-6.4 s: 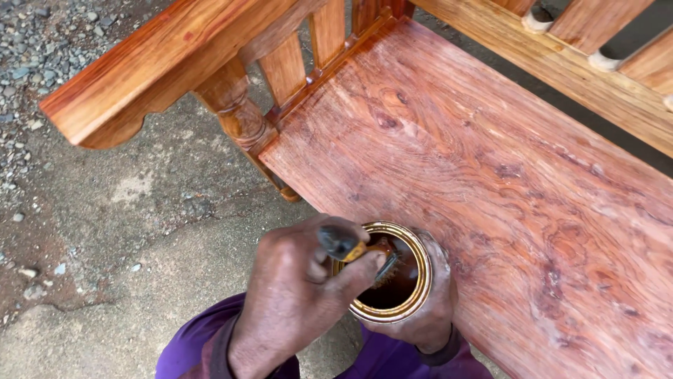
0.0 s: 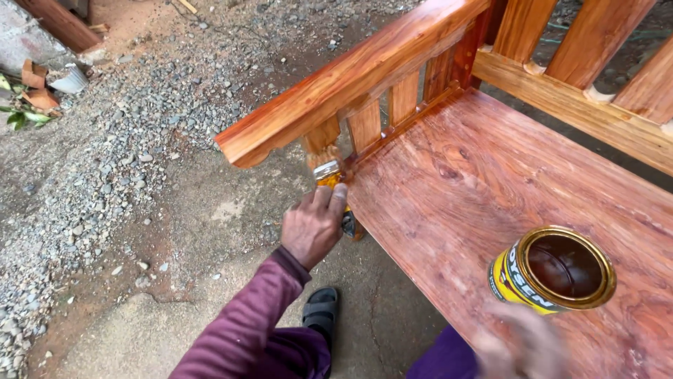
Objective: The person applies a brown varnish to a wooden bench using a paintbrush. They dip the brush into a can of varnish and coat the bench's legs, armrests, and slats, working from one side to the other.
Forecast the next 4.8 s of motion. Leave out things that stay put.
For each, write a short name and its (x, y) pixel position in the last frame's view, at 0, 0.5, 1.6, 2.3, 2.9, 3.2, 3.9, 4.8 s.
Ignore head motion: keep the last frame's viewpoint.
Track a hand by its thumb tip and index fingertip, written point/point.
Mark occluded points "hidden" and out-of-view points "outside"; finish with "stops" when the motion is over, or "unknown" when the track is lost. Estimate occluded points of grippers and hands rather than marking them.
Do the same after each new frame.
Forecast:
paintbrush with yellow and black handle: (331, 182) (341, 196) (374, 126) (367, 145) (376, 141) (402, 136) (379, 135) (390, 115)
left hand: (335, 202)/(337, 183) (346, 220)/(338, 188) (349, 282)/(350, 270) (349, 278)/(349, 267) (350, 279)/(349, 269) (348, 284)/(346, 272) (345, 294)/(343, 283) (347, 309)/(344, 297)

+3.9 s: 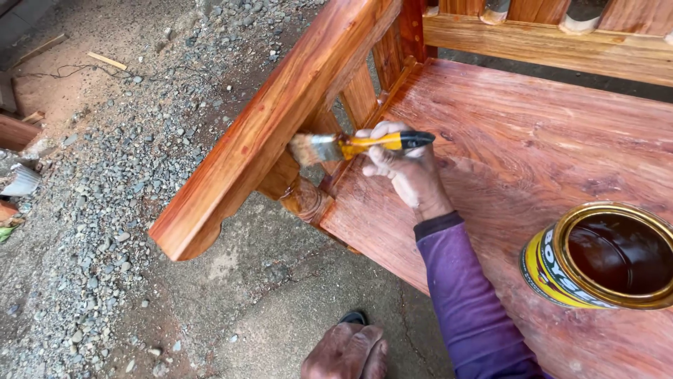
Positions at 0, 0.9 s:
paintbrush with yellow and black handle: (357, 145) (362, 118)
right hand: (373, 153)/(372, 141) (369, 123)/(370, 108)

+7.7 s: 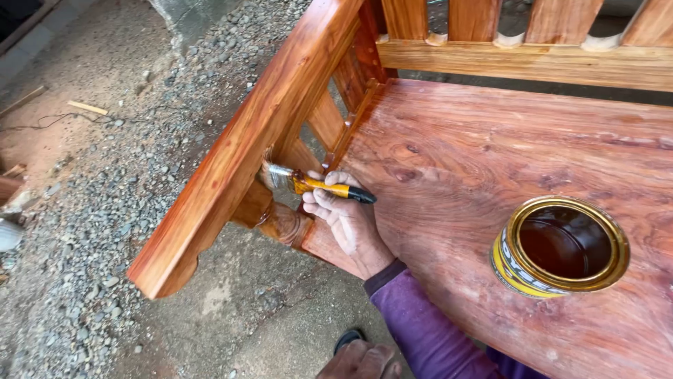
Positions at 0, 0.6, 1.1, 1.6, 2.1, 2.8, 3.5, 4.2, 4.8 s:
paintbrush with yellow and black handle: (316, 185) (316, 183) (321, 164) (316, 179) (367, 213) (396, 353) (557, 225) (545, 237) (532, 232)
left hand: (393, 363)/(383, 350) (400, 356)/(392, 338) (400, 353)/(392, 336) (405, 355)/(397, 337) (369, 319)/(364, 305) (407, 367)/(396, 336) (573, 231)/(563, 222) (561, 248)/(546, 228) (531, 243)/(525, 224)
right hand: (323, 192)/(330, 182) (326, 191)/(332, 179) (320, 177)/(327, 166) (325, 184)/(332, 175) (375, 231)/(377, 220) outside/(428, 334) (538, 178)/(531, 180) (525, 185)/(522, 184) (520, 186)/(517, 183)

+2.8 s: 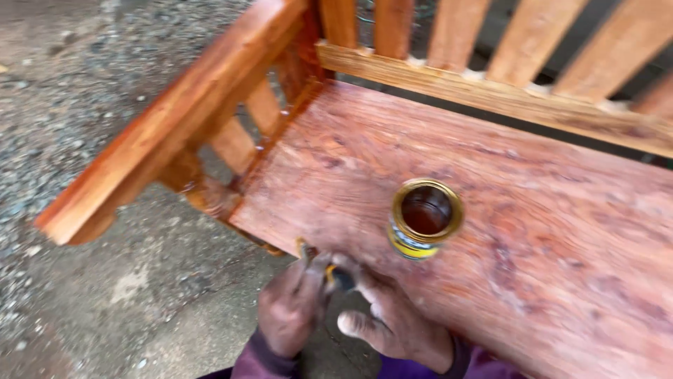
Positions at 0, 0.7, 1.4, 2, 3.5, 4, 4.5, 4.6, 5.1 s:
paintbrush with yellow and black handle: (324, 268) (435, 171) (434, 189) (429, 189) (387, 224) (387, 229) (432, 219) (431, 219) (425, 224)
left hand: (331, 281)/(325, 253) (444, 175)/(438, 168) (443, 197)/(436, 183) (427, 195)/(425, 183) (378, 227)/(370, 219) (372, 233)/(367, 225) (419, 257)/(440, 226) (423, 260)/(442, 229) (429, 258)/(438, 240)
right hand: (349, 316)/(349, 252) (448, 167)/(444, 168) (438, 171)/(437, 170) (435, 171)/(434, 169) (461, 236)/(412, 193) (466, 233)/(412, 193) (464, 236)/(414, 197) stops

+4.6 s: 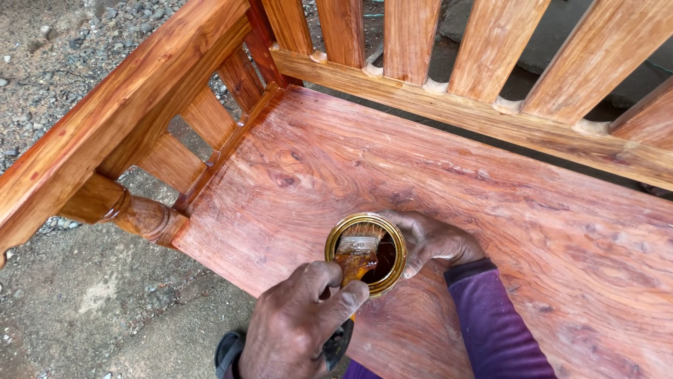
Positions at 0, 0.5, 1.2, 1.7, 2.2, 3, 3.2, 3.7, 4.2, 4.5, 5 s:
paintbrush with yellow and black handle: (352, 272) (339, 283) (189, 201) (185, 188) (202, 199) (180, 183) (183, 185) (162, 186) (180, 201) (177, 198) (182, 208)
left hand: (341, 323)/(362, 287) (342, 326)/(350, 307) (210, 224)/(211, 204) (214, 203)/(207, 200) (205, 202)/(207, 194) (183, 184)/(185, 180) (184, 183)/(185, 181) (165, 177)/(161, 170) (199, 223)/(201, 204) (195, 221)/(198, 202) (198, 236)/(199, 213)
right hand: (406, 279)/(360, 225) (403, 278)/(357, 222) (396, 223)/(380, 195) (399, 221)/(383, 195) (405, 219)/(391, 194) (406, 220)/(390, 197) (405, 222)/(390, 199) (406, 219)/(394, 196) stops

